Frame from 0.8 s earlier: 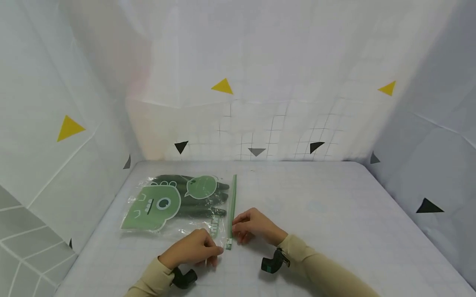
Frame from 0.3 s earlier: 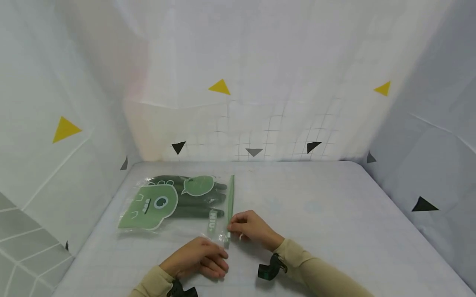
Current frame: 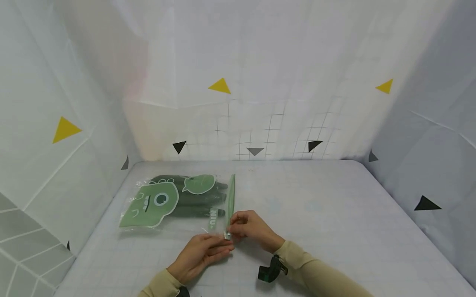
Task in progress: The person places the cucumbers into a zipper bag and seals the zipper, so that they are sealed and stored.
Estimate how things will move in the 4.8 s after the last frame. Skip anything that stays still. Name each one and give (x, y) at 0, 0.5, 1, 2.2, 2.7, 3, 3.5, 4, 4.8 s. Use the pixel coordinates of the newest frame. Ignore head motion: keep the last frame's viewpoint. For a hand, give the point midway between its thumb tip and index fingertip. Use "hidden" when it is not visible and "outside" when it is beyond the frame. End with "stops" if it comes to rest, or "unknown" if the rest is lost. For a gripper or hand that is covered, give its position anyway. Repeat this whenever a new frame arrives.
right hand: (232, 229) (231, 232) (232, 228) (232, 216) (233, 211) (233, 208) (234, 202) (235, 197) (236, 189)

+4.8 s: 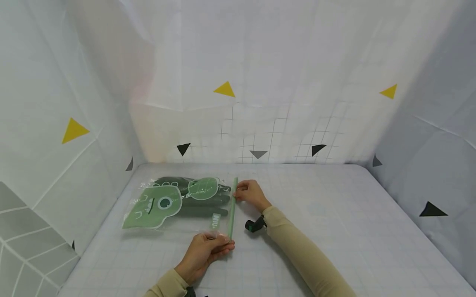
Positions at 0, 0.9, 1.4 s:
right hand: (239, 192) (241, 183) (241, 180)

